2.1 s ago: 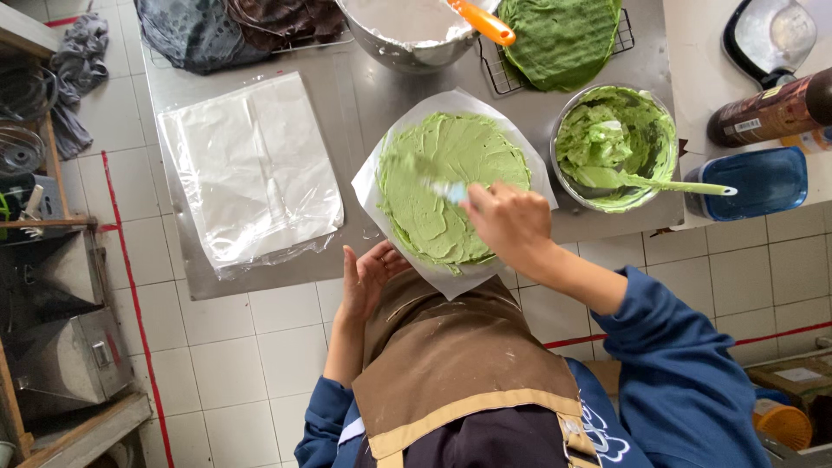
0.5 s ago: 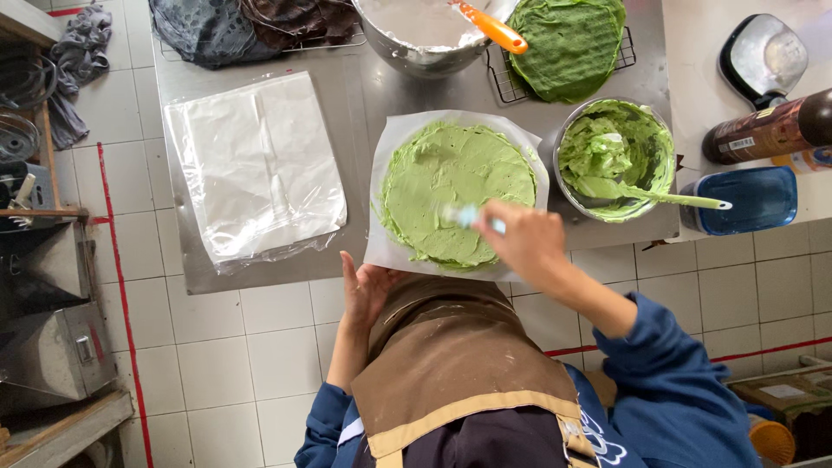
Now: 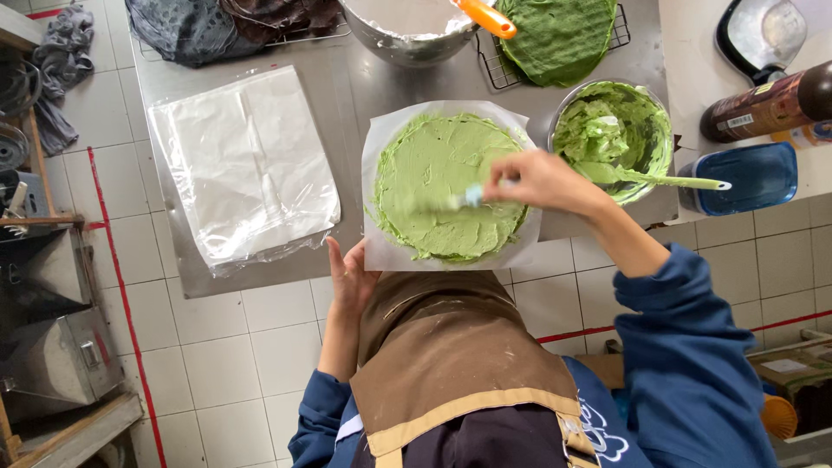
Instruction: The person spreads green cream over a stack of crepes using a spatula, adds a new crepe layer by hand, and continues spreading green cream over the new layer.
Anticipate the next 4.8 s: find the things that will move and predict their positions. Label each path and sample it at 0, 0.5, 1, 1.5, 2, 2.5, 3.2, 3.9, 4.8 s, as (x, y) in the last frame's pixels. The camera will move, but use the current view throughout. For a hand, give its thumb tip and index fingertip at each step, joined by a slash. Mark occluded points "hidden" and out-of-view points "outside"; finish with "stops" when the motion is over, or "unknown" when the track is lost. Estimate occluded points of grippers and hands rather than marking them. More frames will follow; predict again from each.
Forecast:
offset spatula with light blue handle: (465, 198) (493, 212) (466, 234) (497, 164) (477, 214) (567, 107) (520, 88) (458, 100) (426, 118)
cream-covered crepe cake on a paper-lined turntable: (450, 186) (451, 186) (453, 186) (452, 191) (457, 197) (463, 190) (474, 182) (476, 178) (482, 171)
left hand: (326, 240)/(386, 232) (320, 231)/(380, 221) (325, 235)/(382, 225) (336, 239)/(396, 228) (353, 251)/(411, 250) (368, 257)/(423, 249) (376, 247)/(431, 229) (339, 215)/(387, 179) (382, 243)/(427, 227)
right hand: (488, 194)/(492, 190) (510, 226)/(519, 222) (489, 236)/(497, 231) (505, 186)/(519, 190) (508, 219)/(512, 212) (595, 102)/(597, 92) (537, 79)/(555, 69) (469, 93)/(481, 70) (439, 115)/(447, 89)

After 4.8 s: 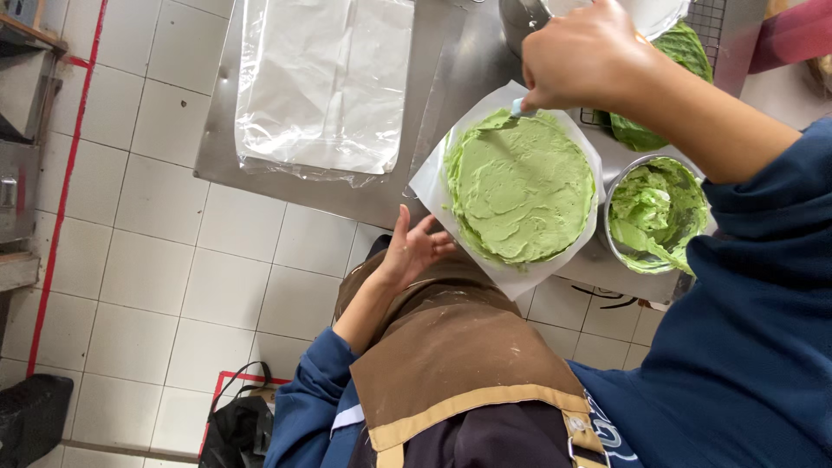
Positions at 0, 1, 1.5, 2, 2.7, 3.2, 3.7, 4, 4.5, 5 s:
offset spatula with light blue handle: (514, 112) (490, 121) (478, 131) (467, 139) hidden hidden hidden hidden hidden hidden
left hand: (402, 209)/(438, 215) (390, 206)/(444, 210) (389, 201)/(445, 202) (382, 195)/(438, 201) (363, 192)/(437, 198) (364, 185)/(429, 186) (374, 182)/(430, 187) (377, 191)/(443, 204) (382, 185)/(446, 198) (374, 179)/(433, 179)
right hand: (529, 115)/(547, 96) (507, 125)/(523, 93) (502, 123)/(504, 95) (497, 113)/(496, 108) (483, 141)/(482, 136) (495, 166)/(490, 162) (492, 178)/(494, 178) (497, 190)/(495, 187) (483, 190)/(487, 183) (481, 201)/(483, 190)

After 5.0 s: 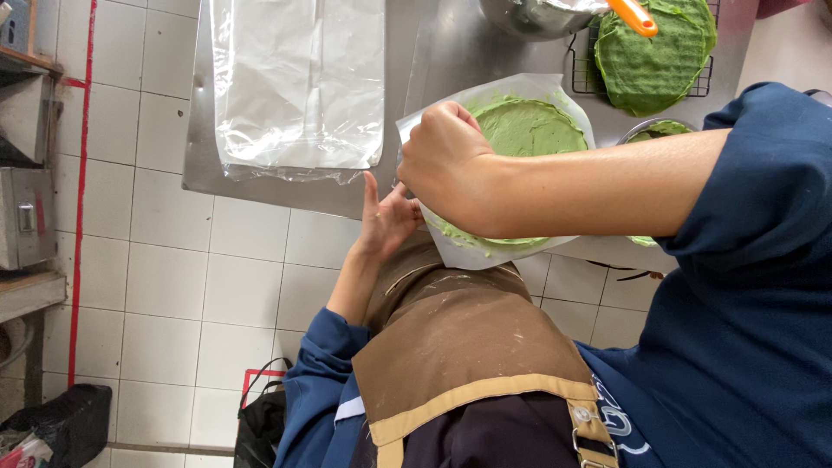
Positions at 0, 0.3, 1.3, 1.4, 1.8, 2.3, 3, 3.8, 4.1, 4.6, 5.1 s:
offset spatula with light blue handle: hidden hidden hidden hidden hidden hidden hidden (688, 255) (640, 288) (627, 324) (642, 293)
cream-covered crepe cake on a paper-lined turntable: (511, 172) (509, 168) (513, 158) (513, 158) (509, 151) (515, 153) (515, 163) (494, 171) (487, 173) (494, 184) (494, 184)
left hand: (362, 173)/(425, 168) (370, 189)/(435, 185) (356, 184)/(433, 188) (351, 182)/(425, 179) (361, 182)/(432, 174) (344, 167)/(415, 157) (352, 165)/(421, 161) (361, 168)/(419, 180) (364, 170)/(417, 184) (352, 211)/(386, 234) (421, 324)/(420, 325)
right hand: (468, 186)/(468, 174) (467, 186)/(467, 176) (458, 200)/(465, 187) (459, 201)/(465, 190) (465, 215)/(465, 198) (480, 235)/(479, 218) (485, 249)/(494, 238) (714, 277)/(703, 265) (650, 307)/(630, 303) (634, 339)/(617, 336) (629, 309)/(646, 311)

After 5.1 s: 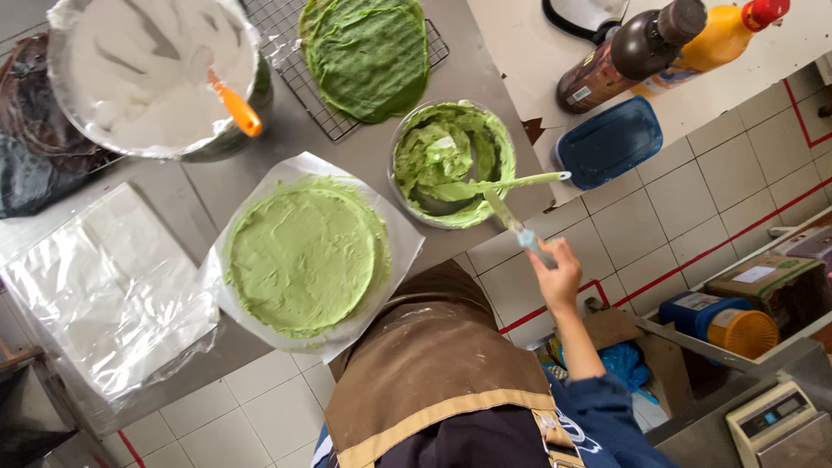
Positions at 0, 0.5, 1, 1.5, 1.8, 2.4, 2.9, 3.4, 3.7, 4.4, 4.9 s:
offset spatula with light blue handle: (523, 234) (628, 114) outside outside outside outside outside stops
thin green crepe: (365, 55) (365, 55) (365, 55) (365, 55) (365, 55) (365, 55) (365, 55) (366, 47) (369, 43) (393, 58) (398, 59)
left hand: (347, 404)/(358, 398) (391, 366)/(399, 363) (412, 322)/(419, 322) (404, 307)/(413, 311) (400, 319)/(409, 325) unknown
right hand: (529, 253)/(541, 245) (627, 132)/(629, 127) (476, 22)/(483, 10) outside outside outside (352, 20)/(354, 16) (352, 21)/(355, 16) (363, 25)/(364, 20) (416, 39)/(414, 35) outside

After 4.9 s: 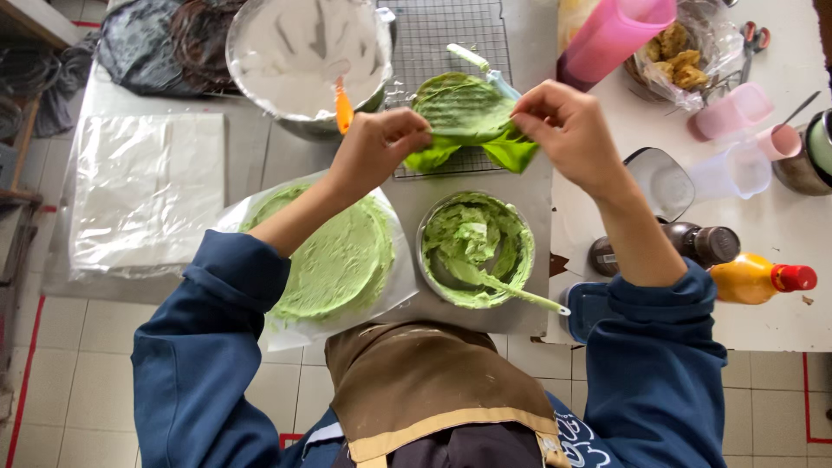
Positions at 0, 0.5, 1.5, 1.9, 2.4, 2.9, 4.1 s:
thin green crepe: (469, 149) (338, 210) (278, 281) (278, 278) (259, 305) (284, 270) (306, 289)
left hand: (429, 140)/(430, 130) (284, 195)/(284, 193) (244, 251)/(243, 249) (244, 234)/(238, 234) (210, 301)/(205, 292) (250, 241)/(244, 240) (265, 309)/(255, 301)
right hand: (515, 119)/(515, 116) (400, 164)/(399, 156) (317, 225)/(313, 219) (317, 224)/(297, 213) (319, 278)/(304, 273) (324, 219)/(315, 210) (345, 248)/(322, 247)

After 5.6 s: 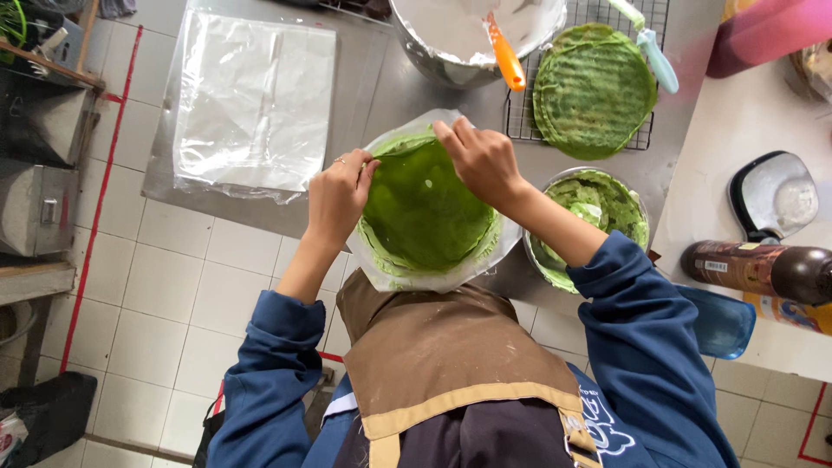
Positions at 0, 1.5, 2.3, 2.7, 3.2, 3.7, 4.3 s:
thin green crepe: (425, 204) (421, 199) (425, 203) (421, 196) (420, 193) (424, 197) (445, 196)
left hand: (376, 162)/(369, 162) (374, 228)/(379, 222) (361, 228)/(364, 220) (346, 208)/(352, 209) (360, 201)/(364, 187) (369, 196)/(381, 155) (468, 278)/(473, 258)
right hand: (453, 142)/(440, 123) (427, 214)/(421, 171) (374, 240)/(381, 233) (362, 234)/(367, 231) (383, 252)/(386, 235) (436, 270)/(439, 257) (614, 284)/(625, 273)

